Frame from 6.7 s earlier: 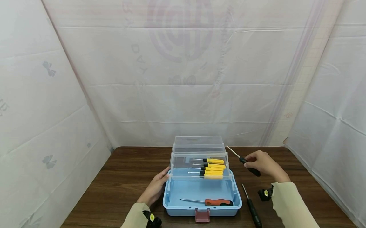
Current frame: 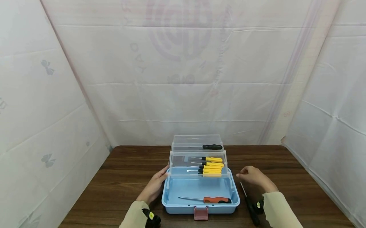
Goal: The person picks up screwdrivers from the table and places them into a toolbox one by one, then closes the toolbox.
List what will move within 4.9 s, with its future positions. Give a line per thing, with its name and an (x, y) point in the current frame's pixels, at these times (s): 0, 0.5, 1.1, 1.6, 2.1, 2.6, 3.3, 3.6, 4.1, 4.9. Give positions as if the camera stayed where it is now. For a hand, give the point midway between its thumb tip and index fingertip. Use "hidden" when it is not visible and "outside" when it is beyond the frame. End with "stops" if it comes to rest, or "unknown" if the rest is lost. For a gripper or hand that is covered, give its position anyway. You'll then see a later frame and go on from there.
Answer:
black-handled screwdriver: (249, 203) (249, 203) (249, 203) (249, 203) (249, 203) (249, 202) (249, 200) (249, 199) (249, 197) (248, 191)

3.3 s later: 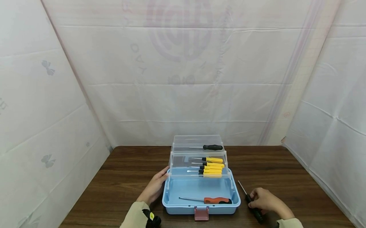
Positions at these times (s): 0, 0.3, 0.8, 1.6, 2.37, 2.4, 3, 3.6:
black-handled screwdriver: (250, 201) (250, 199) (249, 198) (249, 192) (247, 182) (247, 181) (246, 171) (240, 161)
right hand: (246, 203) (246, 202) (246, 200) (245, 194) (244, 185) (244, 184) (241, 174) (236, 165)

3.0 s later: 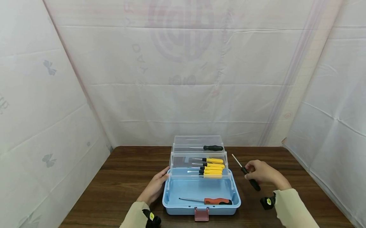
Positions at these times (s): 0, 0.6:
black-handled screwdriver: (246, 172) (240, 162)
right hand: (241, 175) (236, 166)

